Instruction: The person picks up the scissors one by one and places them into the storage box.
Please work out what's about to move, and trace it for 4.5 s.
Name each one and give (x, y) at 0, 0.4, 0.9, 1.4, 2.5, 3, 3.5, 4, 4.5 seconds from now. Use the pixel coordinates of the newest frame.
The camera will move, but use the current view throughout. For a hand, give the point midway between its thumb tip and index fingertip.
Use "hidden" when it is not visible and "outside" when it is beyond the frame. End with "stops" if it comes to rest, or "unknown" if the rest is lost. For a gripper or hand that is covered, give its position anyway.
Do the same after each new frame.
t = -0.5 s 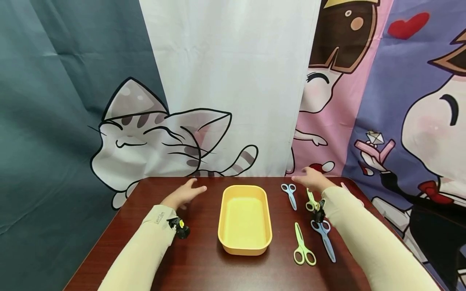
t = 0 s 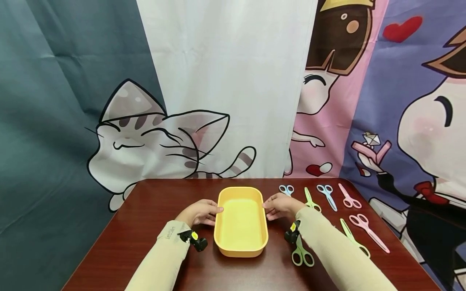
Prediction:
light blue scissors: (288, 192) (288, 192) (288, 192) (289, 196) (273, 186) (241, 191) (237, 205) (236, 207) (235, 209)
right hand: (263, 208) (260, 208) (262, 205) (291, 201) (276, 193) (248, 196) (242, 207) stops

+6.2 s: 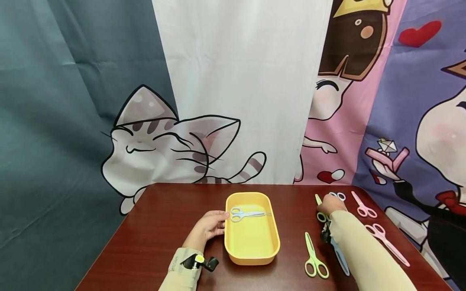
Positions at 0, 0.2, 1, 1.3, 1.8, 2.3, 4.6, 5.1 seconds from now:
light green scissors: (321, 209) (316, 203) (253, 204) (251, 212) (251, 225) stops
light blue scissors: (340, 197) (340, 197) (340, 197) (340, 197) (340, 197) (340, 197) hidden (274, 194)
right hand: (323, 211) (316, 205) (255, 209) (254, 218) (254, 227) (254, 227) unknown

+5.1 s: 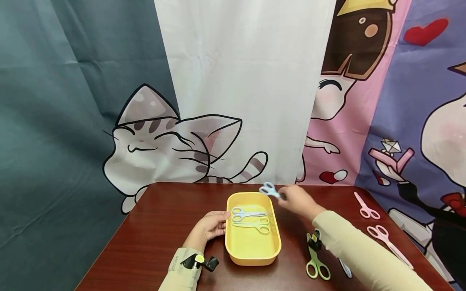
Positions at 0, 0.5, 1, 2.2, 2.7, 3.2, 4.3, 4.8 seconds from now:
light blue scissors: (276, 194) (246, 229) (246, 237) stops
pink scissors: (365, 207) (365, 207) (365, 207) (365, 207) (365, 207) (364, 204) (314, 190) (261, 219)
right hand: (281, 201) (254, 233) (255, 240) (256, 228) (319, 197) (365, 208) (315, 195) (268, 225)

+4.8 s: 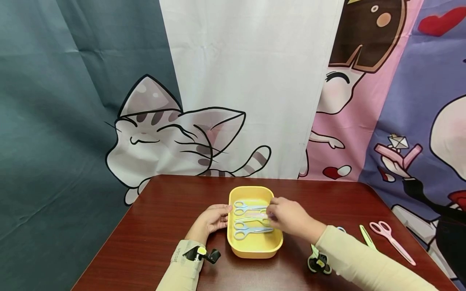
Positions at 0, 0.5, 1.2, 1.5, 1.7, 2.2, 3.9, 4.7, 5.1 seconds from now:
pink scissors: (264, 214) (254, 240) (252, 244) (252, 244) (252, 244) (253, 244) (257, 243) stops
light green scissors: (316, 255) (316, 255) (316, 255) (316, 255) (316, 255) (316, 255) (316, 255) (311, 266) (308, 258)
right hand: (271, 220) (260, 242) (259, 245) (258, 245) (258, 246) (256, 244) (308, 238) (314, 244) (317, 244)

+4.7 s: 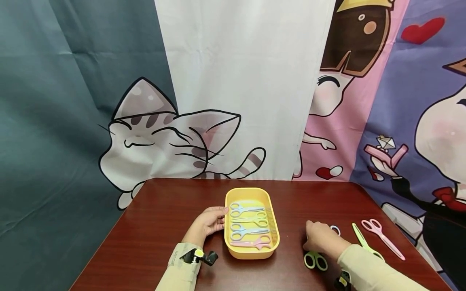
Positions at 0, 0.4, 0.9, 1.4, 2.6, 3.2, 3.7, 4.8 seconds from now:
light green scissors: (313, 252) (313, 249) (296, 214) (259, 195) (246, 204) (246, 204) (245, 204) (250, 204)
right hand: (309, 242) (312, 242) (294, 213) (256, 198) (247, 207) (249, 209) (247, 208) (337, 230)

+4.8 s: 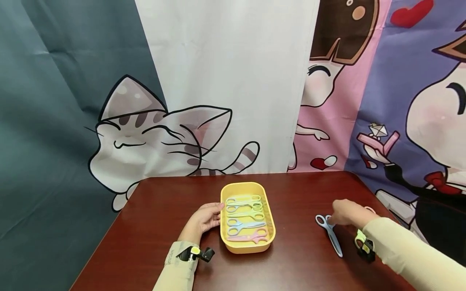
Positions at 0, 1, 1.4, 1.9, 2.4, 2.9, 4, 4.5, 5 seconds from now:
light blue scissors: (330, 232) (324, 224) (290, 193) (246, 197) (240, 209) stops
light green scissors: (361, 238) (361, 238) (361, 238) (361, 238) (361, 238) (361, 238) (361, 238) (354, 232) (352, 229)
right hand: (334, 222) (326, 223) (292, 196) (250, 200) (243, 210) (243, 213) (328, 203) (361, 231) (359, 227)

